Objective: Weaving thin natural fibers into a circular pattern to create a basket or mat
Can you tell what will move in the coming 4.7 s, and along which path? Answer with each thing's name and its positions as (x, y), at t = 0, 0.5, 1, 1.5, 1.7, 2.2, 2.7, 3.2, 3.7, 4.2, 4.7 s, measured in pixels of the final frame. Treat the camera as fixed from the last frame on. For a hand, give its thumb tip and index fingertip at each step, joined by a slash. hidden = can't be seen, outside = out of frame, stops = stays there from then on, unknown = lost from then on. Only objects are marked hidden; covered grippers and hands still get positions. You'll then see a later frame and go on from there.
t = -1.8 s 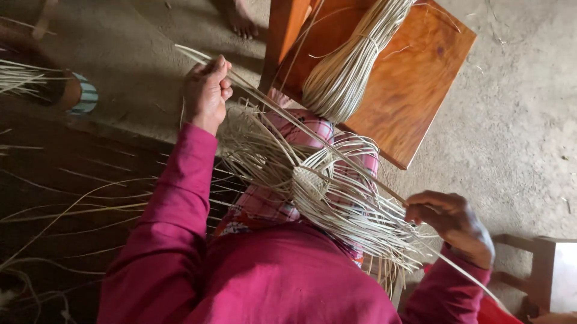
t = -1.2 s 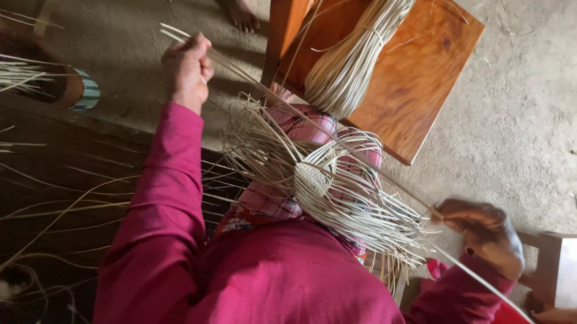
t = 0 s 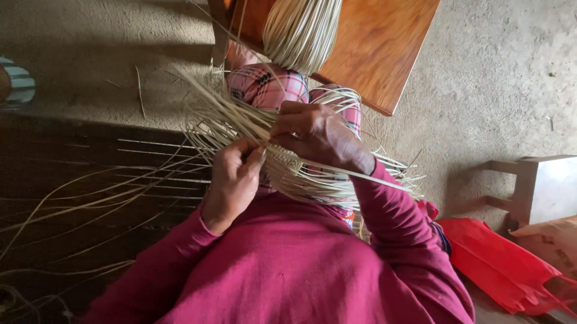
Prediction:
partly woven straw basket with loose fiber ends: (281, 160) (282, 165) (283, 166) (284, 160) (288, 150) (289, 151) (285, 149) (285, 146) (283, 157) (285, 147) (286, 141)
long pale fiber strands: (288, 155) (282, 152) (269, 143) (266, 134) (269, 140) (267, 139) (264, 142) (260, 134) hidden hidden hidden
left hand: (264, 149)/(268, 161) (263, 147)/(266, 156) (267, 152)/(274, 154) (266, 147)/(272, 149) (270, 148)/(269, 155) (272, 147)/(274, 154) (269, 148)/(270, 155) (271, 143)/(265, 151) (271, 136)/(268, 157) (284, 138)/(264, 166) (269, 131)/(250, 161)
right hand: (276, 135)/(276, 136) (274, 153)/(268, 142) (275, 137)/(272, 148) (262, 125)/(266, 131) (276, 58)/(281, 60) (347, 193)/(335, 188) (281, 182)/(291, 182) (285, 183)/(291, 186) (277, 131)/(291, 135) (275, 169)/(277, 175) (286, 156)/(281, 154)

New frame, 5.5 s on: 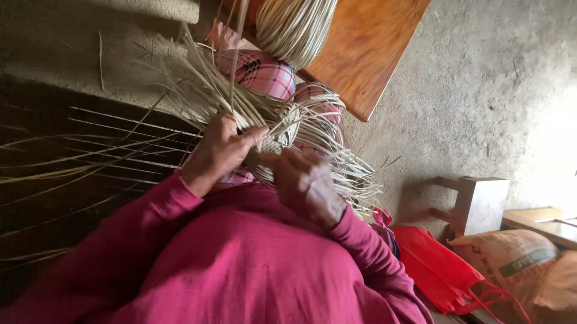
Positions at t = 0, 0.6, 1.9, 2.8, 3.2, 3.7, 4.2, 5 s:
partly woven straw basket with loose fiber ends: (278, 133) (275, 135) (300, 123) (284, 114) (306, 104) (308, 99) (302, 111) (297, 105)
left hand: (276, 127)/(245, 153) (284, 127)/(253, 154) (302, 131)/(272, 139) (266, 117)/(262, 113) (290, 124)/(294, 124) (300, 123)/(299, 119) (290, 120)/(258, 129) (263, 117)/(273, 97)
right hand: (274, 158)/(268, 154) (275, 137)/(276, 135) (282, 159)/(282, 152) (360, 172)/(345, 156) (399, 127)/(416, 97) (301, 112)/(304, 106) (242, 162)/(244, 164) (166, 193)/(164, 171)

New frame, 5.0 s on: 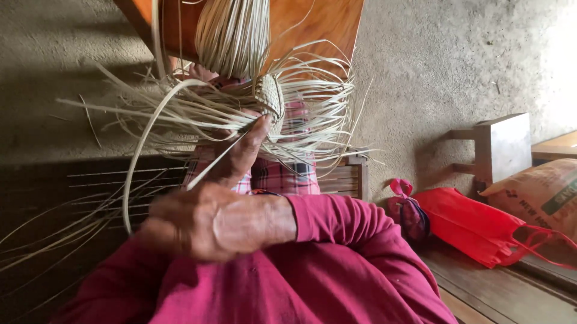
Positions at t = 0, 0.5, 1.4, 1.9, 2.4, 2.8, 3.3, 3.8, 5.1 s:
partly woven straw basket with loose fiber ends: (266, 106) (257, 98) (250, 103) (254, 112) (259, 109) stops
left hand: (236, 126)/(239, 105) (247, 125)/(253, 117) (234, 138)/(238, 149) (240, 140)/(239, 145) (238, 143)/(238, 155) (237, 139)/(239, 148) (238, 139)/(237, 156) (239, 136)/(238, 157) (240, 136)/(240, 150)
right hand: (119, 225)/(125, 204) (250, 116)/(244, 106) (254, 127)/(256, 118) (249, 162)/(250, 163) (244, 146)/(247, 144) (245, 165)/(247, 160) (253, 152)/(254, 150) (251, 152)/(258, 150) (253, 159)/(254, 158)

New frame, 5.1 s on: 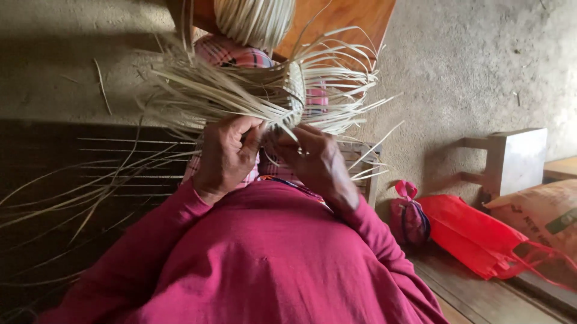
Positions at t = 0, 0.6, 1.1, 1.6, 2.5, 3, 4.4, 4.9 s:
left hand: (266, 122)/(263, 137) (262, 141)/(263, 134) (268, 125)/(271, 121) (258, 132)/(258, 136) (265, 124)/(259, 147) (260, 127)/(259, 139) (259, 136)/(249, 153) (257, 133)/(265, 135)
right hand: (275, 148)/(275, 147) (273, 133)/(277, 125) (259, 116)/(261, 117) (264, 146)/(273, 146) (273, 144)/(285, 161) (271, 147)/(274, 144) (262, 157)/(266, 154) (261, 124)/(258, 120)

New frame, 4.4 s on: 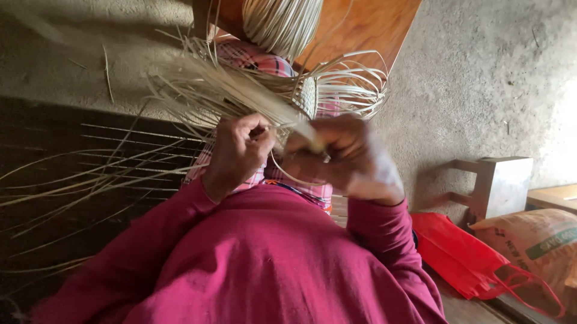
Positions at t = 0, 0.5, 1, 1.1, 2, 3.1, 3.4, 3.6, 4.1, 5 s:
left hand: (273, 134)/(262, 151) (274, 132)/(282, 135) (271, 128)/(276, 136) (270, 131)/(274, 137) (280, 129)/(284, 141) (282, 138)/(282, 141) (287, 132)/(286, 122) (273, 133)/(273, 127) (269, 135)/(266, 144) (280, 134)/(274, 136)
right hand: (281, 156)/(286, 154) (276, 123)/(275, 119) (275, 139)/(284, 141) (272, 142)/(283, 145) (278, 152)/(288, 158) (277, 130)/(289, 115) (267, 122)/(278, 126) (267, 137)/(281, 126) (290, 158)/(293, 142) (283, 142)/(297, 154)

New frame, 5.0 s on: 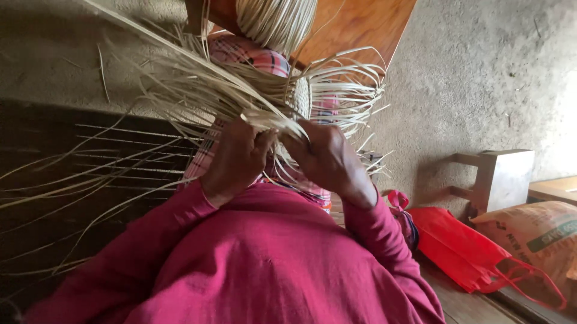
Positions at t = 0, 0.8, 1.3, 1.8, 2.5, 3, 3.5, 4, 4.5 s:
left hand: (278, 130)/(272, 132) (283, 131)/(276, 127) (276, 132)/(269, 136) (277, 135)/(267, 134) (274, 133)/(275, 128) (276, 139)/(272, 136) (284, 129)/(282, 125) (271, 135)/(272, 123) (280, 124)/(277, 123)
right hand: (280, 138)/(295, 150) (279, 136)/(297, 141) (292, 170)/(302, 166) (279, 145)/(304, 154) (280, 152)/(288, 162) (278, 140)/(288, 146) (277, 123)/(283, 126) (289, 152)/(297, 124) (284, 145)/(293, 154)

